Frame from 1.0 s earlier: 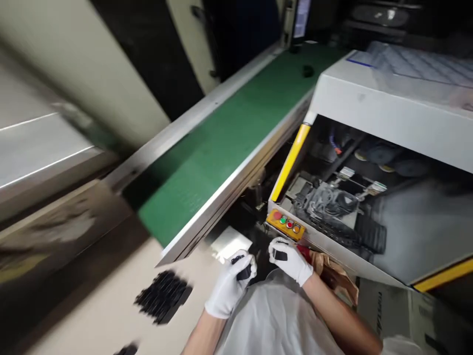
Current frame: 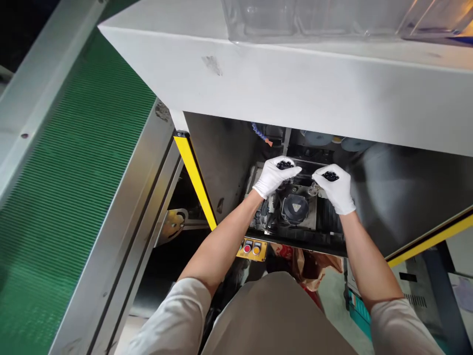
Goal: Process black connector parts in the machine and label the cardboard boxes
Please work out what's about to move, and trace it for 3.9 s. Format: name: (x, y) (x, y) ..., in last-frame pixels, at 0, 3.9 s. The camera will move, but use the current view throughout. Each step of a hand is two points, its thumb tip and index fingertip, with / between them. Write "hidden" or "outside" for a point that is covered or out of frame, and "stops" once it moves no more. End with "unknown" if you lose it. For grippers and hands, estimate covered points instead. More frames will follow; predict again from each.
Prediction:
left hand: (303, 168)/(293, 168) outside
right hand: (314, 174)/(317, 175) outside

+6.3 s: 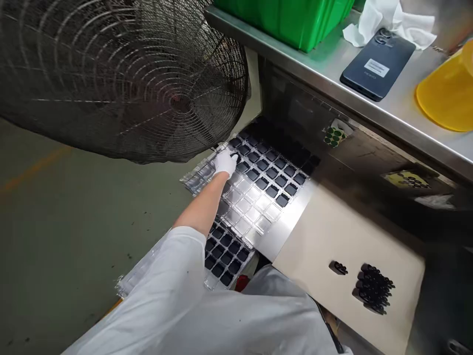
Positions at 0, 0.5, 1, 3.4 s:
black connector part: (339, 267) (339, 267) (329, 276) (188, 240)
dark sanding pad: hidden hidden outside (300, 325)
left hand: (236, 157)/(234, 155) (274, 184)/(274, 179) (329, 283)/(328, 268) (188, 243)/(186, 238)

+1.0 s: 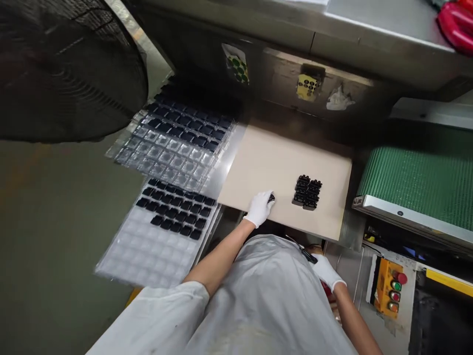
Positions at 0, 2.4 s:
black connector part: (271, 198) (146, 216)
dark sanding pad: (309, 256) (250, 240)
left hand: (272, 203)/(272, 193) (146, 218)/(144, 215)
right hand: (309, 260)/(310, 257) (238, 248)/(248, 241)

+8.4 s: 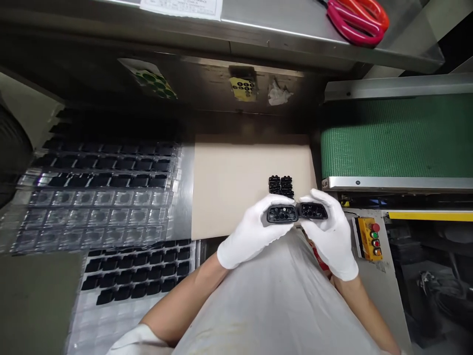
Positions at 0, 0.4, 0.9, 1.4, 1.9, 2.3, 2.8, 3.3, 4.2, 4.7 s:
black connector part: (282, 214) (280, 211) (277, 206) (282, 208) (281, 202) (291, 191) (289, 194) (287, 196) (278, 197) (274, 201)
black connector part: (313, 211) (310, 209) (306, 207) (310, 208) (306, 200) (319, 185) (318, 192) (317, 196) (307, 202) (298, 207)
left hand: (294, 222)/(293, 205) (291, 218)/(292, 201) (290, 214)/(289, 198) (294, 218)/(292, 201) (287, 209)/(284, 183) (300, 200)/(294, 175) (302, 202)/(296, 181) (301, 203)/(294, 181) (284, 204)/(291, 176) (284, 205)/(275, 170)
right hand: (300, 217)/(309, 192) (301, 214)/(302, 190) (299, 214)/(299, 190) (301, 215)/(302, 190) (304, 199)/(308, 178) (312, 190)/(331, 170) (313, 195)/(330, 177) (310, 199)/(328, 179) (303, 209)/(314, 183) (299, 214)/(306, 179)

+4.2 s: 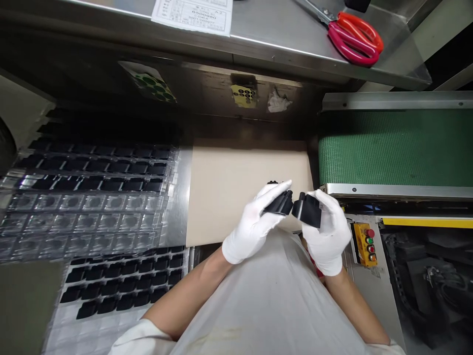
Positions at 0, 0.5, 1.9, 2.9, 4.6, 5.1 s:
black connector part: (279, 204) (276, 208) (256, 198) (272, 182) hidden hidden
black connector part: (307, 210) (299, 214) (294, 193) (282, 179) hidden hidden
left hand: (285, 212)/(292, 184) (286, 213)/(277, 178) (266, 206)/(266, 194) (269, 181)/(273, 180) (276, 185)/(271, 187) (269, 179)/(267, 177)
right hand: (303, 216)/(315, 192) (299, 222)/(308, 188) (296, 191)/(293, 185) (283, 181)/(278, 172) (282, 190)/(281, 184) (299, 220)/(296, 217)

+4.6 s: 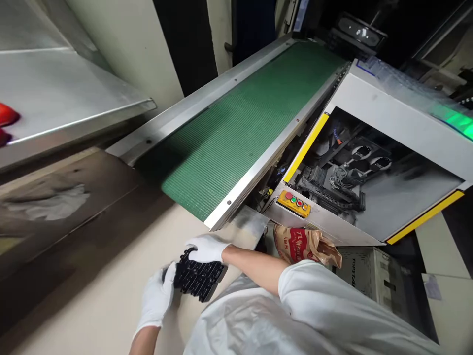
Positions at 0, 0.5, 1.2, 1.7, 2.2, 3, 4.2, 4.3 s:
left hand: (173, 265)/(177, 267) (156, 271)/(162, 264) (153, 266)/(169, 263) (152, 266)/(167, 267) unknown
right hand: (188, 258)/(185, 250) (239, 251)/(234, 251) (242, 246)/(241, 247) (239, 244)/(242, 244) (239, 243)/(240, 239) (240, 240)/(241, 235) (240, 242)/(241, 239) (240, 242)/(241, 239)

